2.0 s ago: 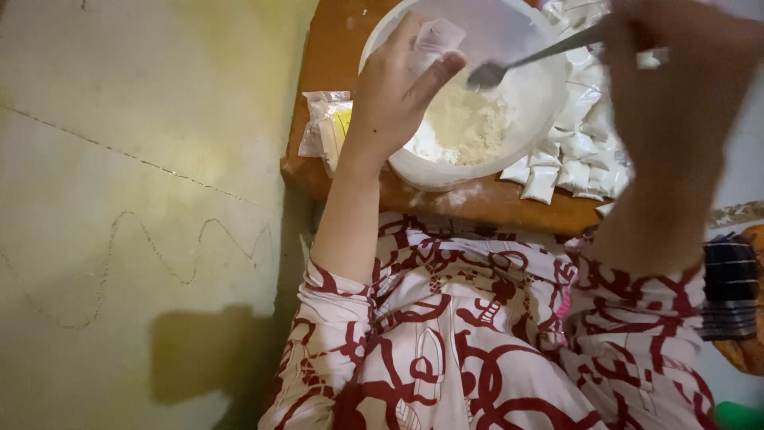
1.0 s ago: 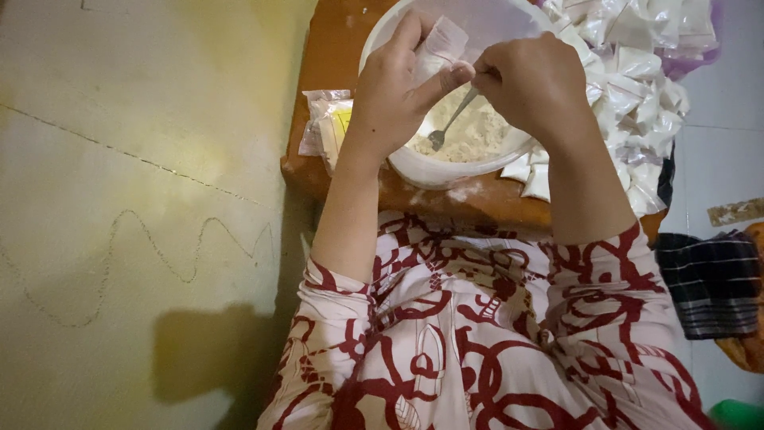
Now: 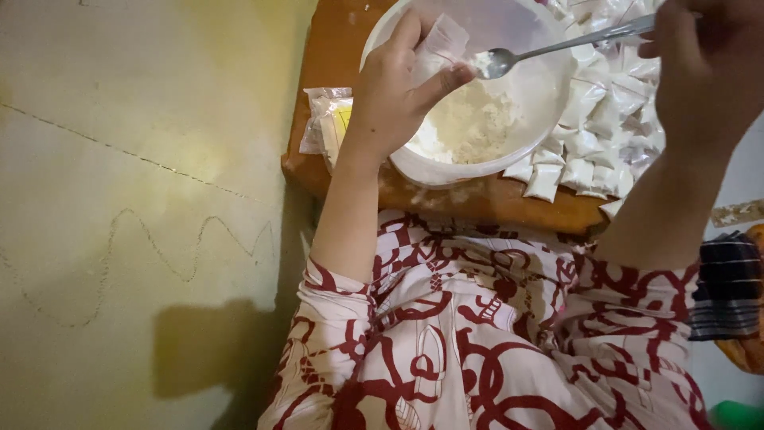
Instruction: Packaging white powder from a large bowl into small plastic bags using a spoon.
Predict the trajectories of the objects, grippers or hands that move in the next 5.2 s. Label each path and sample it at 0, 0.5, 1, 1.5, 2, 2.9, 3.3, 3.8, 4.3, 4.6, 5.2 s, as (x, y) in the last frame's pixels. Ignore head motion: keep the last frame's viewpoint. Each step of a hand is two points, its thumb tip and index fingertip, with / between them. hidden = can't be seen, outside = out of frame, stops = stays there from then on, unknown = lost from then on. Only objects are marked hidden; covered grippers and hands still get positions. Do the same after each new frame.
long metal spoon: (567, 44) (586, 40) (598, 22) (542, 59) (549, 52) (462, 104) (493, 61) (560, 35) (587, 35) (592, 16) (552, 44)
small clear zip bag: (442, 47) (446, 52) (455, 67) (447, 58) (444, 47) (447, 51) (447, 49) (443, 53) (450, 63) (454, 65) (447, 55)
left hand: (475, 77)/(447, 41) (481, 85)/(448, 51) (488, 101)/(449, 52) (488, 82)/(452, 51) (468, 68)/(447, 29) (478, 77)/(450, 42) (477, 77)/(447, 48) (480, 84)/(444, 52) (489, 97)/(440, 67) (493, 101)/(447, 60) (488, 80)/(452, 48)
right hand: (674, 4)/outside (703, 9)/(703, 9) outside (643, 41)/(640, 71) (629, 11)/(625, 4) (483, 72)/(488, 64) (509, 40)/(509, 30) outside outside outside (645, 19)/(656, 52)

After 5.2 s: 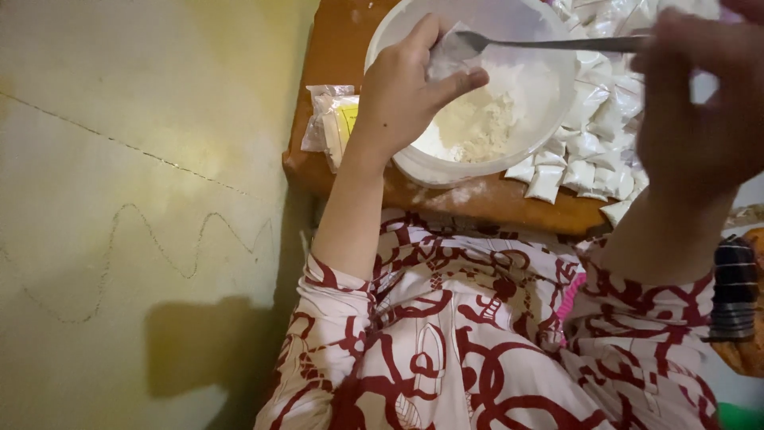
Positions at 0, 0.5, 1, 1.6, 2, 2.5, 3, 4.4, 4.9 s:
long metal spoon: (555, 44) (566, 38) (470, 83) (468, 102) (463, 91) (555, 42) (566, 44) (553, 52) (543, 54)
small clear zip bag: (451, 54) (443, 50) (428, 28) (434, 33) (435, 36) (438, 37) (452, 52) (450, 56) (446, 43)
left hand: (491, 79)/(456, 48) (482, 70)/(455, 48) (445, 45)/outside (470, 59)/(450, 29) (474, 65)/(447, 27) (477, 64)/(452, 30) (487, 87)/(450, 51) (487, 85)/(454, 35) (462, 66)/(439, 10)
right hand: (648, 20)/(659, 52) (685, 36)/(684, 60) (498, 49)/(494, 38) (496, 82)/(498, 88) (497, 57)/(494, 45) outside outside/(653, 3) (651, 39)/(655, 54) (604, 20)/(606, 1)

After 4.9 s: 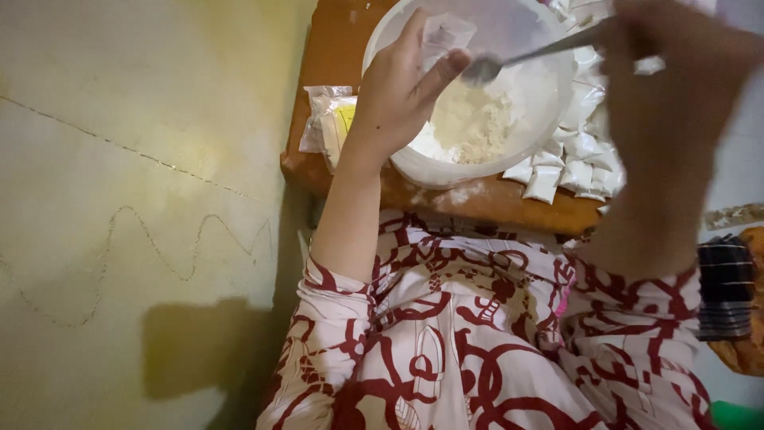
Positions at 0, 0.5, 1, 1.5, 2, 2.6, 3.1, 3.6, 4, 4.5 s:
long metal spoon: (543, 51) (451, 98) (459, 100) (494, 52) (572, 52) (569, 52) (592, 18) (540, 60) (580, 20) (454, 94)
small clear zip bag: (445, 41) (446, 43) (448, 46) (450, 42) (449, 44) (448, 45) (453, 59) (448, 53) (442, 40) (445, 41)
left hand: (462, 63)/(439, 8) (480, 74)/(457, 37) (481, 76)/(457, 40) (484, 70)/(458, 30) (484, 73)/(459, 33) (480, 75)/(457, 33) (489, 94)/(446, 48) (485, 81)/(450, 50) (460, 59)/outside (481, 72)/(459, 22)
right hand: (605, 16)/outside (491, 64)/(486, 60) (477, 80)/(484, 81) (518, 31)/(520, 16) (665, 16)/(671, 18) (666, 15)/(670, 17) outside/(698, 4) (629, 53)/(640, 84) (683, 20)/(691, 18) (491, 65)/(497, 73)

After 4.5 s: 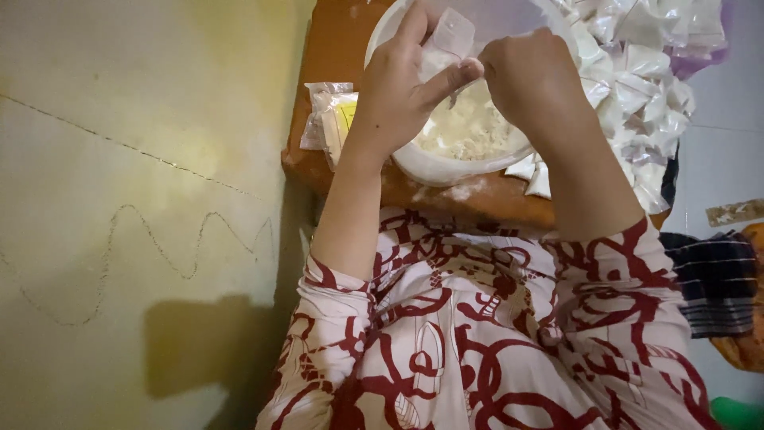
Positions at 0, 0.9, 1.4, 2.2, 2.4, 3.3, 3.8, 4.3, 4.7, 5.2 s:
long metal spoon: (456, 96) (517, 42) (581, 47) (597, 33) (600, 20) (584, 23) (483, 92) (468, 105) (473, 82) (575, 48)
small clear zip bag: (446, 43) (447, 43) (445, 46) (452, 56) (458, 62) (438, 39) (444, 40) (439, 36) (441, 42) (445, 43)
left hand: (483, 74)/(460, 24) (485, 71)/(460, 28) (483, 72)/(451, 44) (487, 87)/(445, 52) (493, 96)/(448, 56) (456, 60)/outside (480, 72)/(459, 33) (464, 61)/(454, 13) (474, 73)/(454, 41) (479, 78)/(453, 40)
right hand: (493, 66)/(499, 74) (588, 10)/(575, 2) (683, 20)/(693, 11) outside/(711, 6) outside/(714, 0) (701, 32)/(710, 14) (509, 62)/(505, 56) (496, 79)/(492, 72) (512, 49)/(512, 36) (691, 11)/(693, 7)

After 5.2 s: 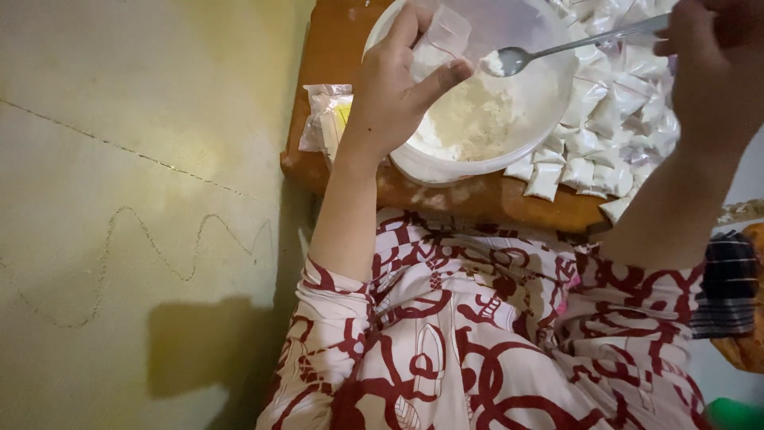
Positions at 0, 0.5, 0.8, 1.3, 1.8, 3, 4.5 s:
long metal spoon: (573, 44) (590, 22) (540, 54) (561, 56) (481, 71) (516, 50) (538, 56)
small clear zip bag: (441, 39) (455, 60) (452, 59) (443, 53) (434, 35) (439, 40) (448, 60)
left hand: (475, 74)/(449, 36) (485, 96)/(447, 52) (488, 94)/(453, 50) (476, 73)/(448, 51) (463, 59)/(447, 31) (476, 69)/(451, 29) (486, 89)/(452, 52)
right hand: (689, 6)/(691, 1) outside/(704, 1) (635, 28)/(666, 24) (676, 82)/(675, 108) (511, 40)/(510, 23) (571, 14)/(565, 9) (632, 23)/(625, 40)

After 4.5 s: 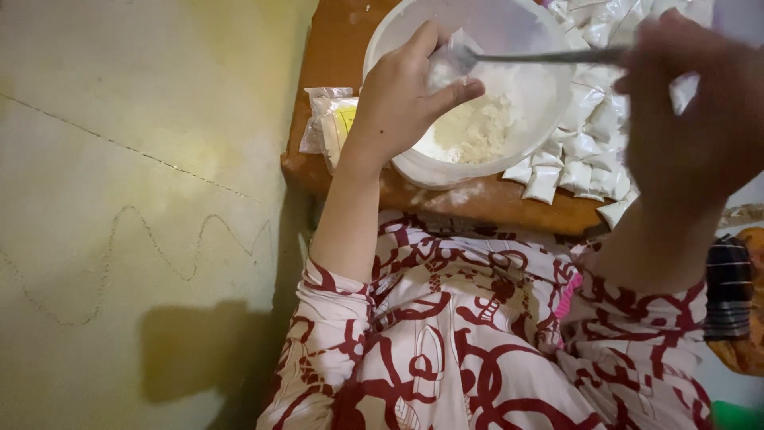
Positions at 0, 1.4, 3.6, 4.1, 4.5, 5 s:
long metal spoon: (540, 59) (464, 100) (578, 27) (547, 64) (615, 1) (475, 95)
small clear zip bag: (451, 61) (443, 51) (454, 66) (444, 58) (442, 47) (446, 50)
left hand: (489, 91)/(455, 53) (477, 86)/(444, 48) (488, 99)/(448, 59) (477, 75)/(447, 50) (461, 74)/(443, 21) (477, 82)/(449, 42)
right hand: (633, 26)/(626, 43) (490, 82)/(494, 85) outside (632, 58)/(649, 85) (746, 34)/(708, 6) (499, 66)/(497, 61)

